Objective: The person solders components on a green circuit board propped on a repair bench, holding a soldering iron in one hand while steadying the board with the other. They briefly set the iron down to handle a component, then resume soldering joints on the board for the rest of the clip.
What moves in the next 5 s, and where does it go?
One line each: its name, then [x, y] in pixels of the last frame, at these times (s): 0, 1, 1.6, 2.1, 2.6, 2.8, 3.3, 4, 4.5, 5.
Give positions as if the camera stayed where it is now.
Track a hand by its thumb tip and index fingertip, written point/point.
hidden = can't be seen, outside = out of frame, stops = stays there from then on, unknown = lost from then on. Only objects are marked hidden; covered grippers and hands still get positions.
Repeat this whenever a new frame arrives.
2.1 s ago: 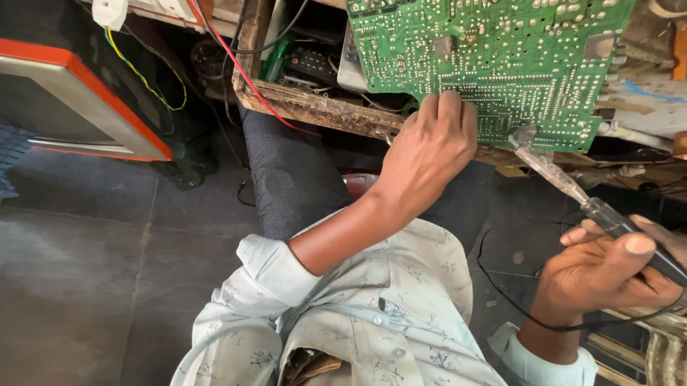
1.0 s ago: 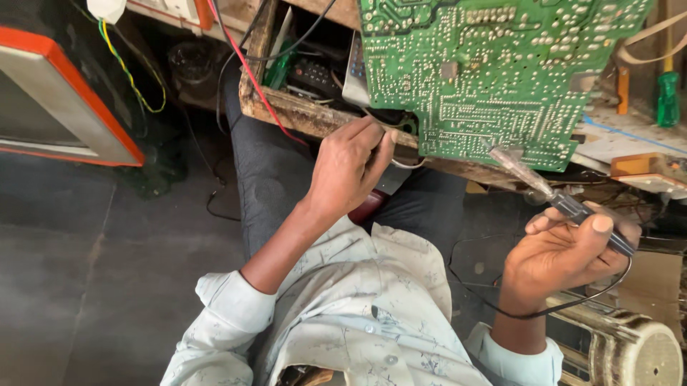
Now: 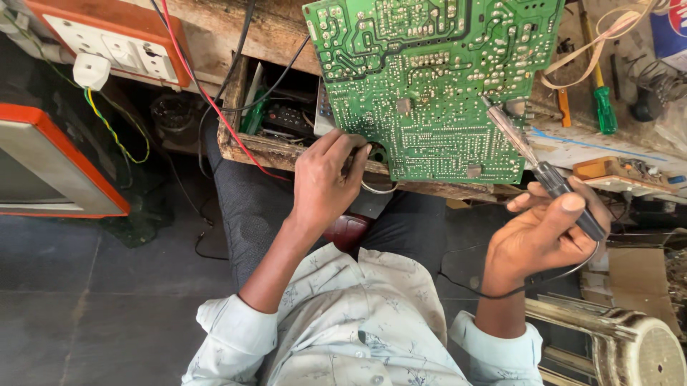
soldering iron with black handle: [542, 169] [534, 170] [525, 171] [528, 170] [527, 171] [526, 168] [534, 168] [526, 175] [531, 173] [532, 171]
right hand: [578, 204]/[576, 190] [576, 203]/[541, 191] [555, 206]/[538, 179] [560, 203]/[539, 178] [562, 204]/[541, 180] [560, 202]/[541, 177] [572, 196]/[542, 181] [545, 208]/[553, 186] [558, 205]/[550, 183] [563, 202]/[539, 182]

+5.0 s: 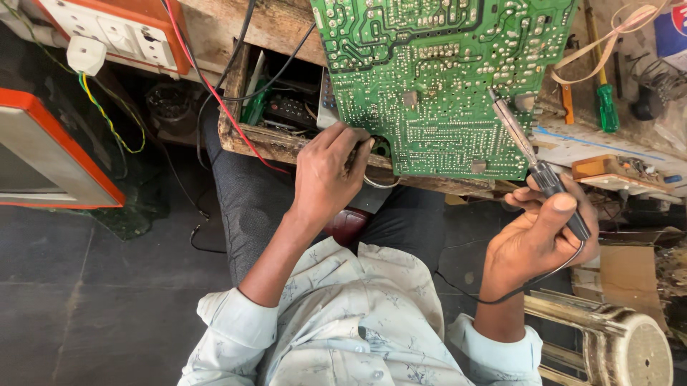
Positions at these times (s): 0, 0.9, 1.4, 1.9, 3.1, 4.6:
soldering iron with black handle: [539, 167] [548, 169] [535, 171] [528, 175] [536, 173] [480, 164]
right hand: [570, 199]/[545, 178] [579, 202]/[570, 180] [566, 206]/[544, 184] [558, 209]/[544, 185] [562, 210]/[550, 184] [507, 192]/[497, 170]

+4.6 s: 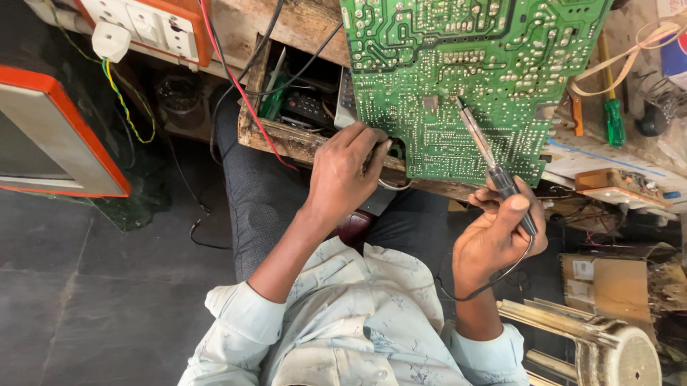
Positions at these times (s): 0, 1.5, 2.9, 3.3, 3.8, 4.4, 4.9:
soldering iron with black handle: [496, 170] [486, 175] [480, 175] [480, 185] [475, 180] [468, 178] [458, 179]
right hand: [523, 199]/[512, 177] [497, 205]/[506, 183] [490, 204]/[497, 183] [495, 217]/[498, 194] [484, 211]/[495, 189] [470, 207]/[486, 183] [455, 208]/[473, 181]

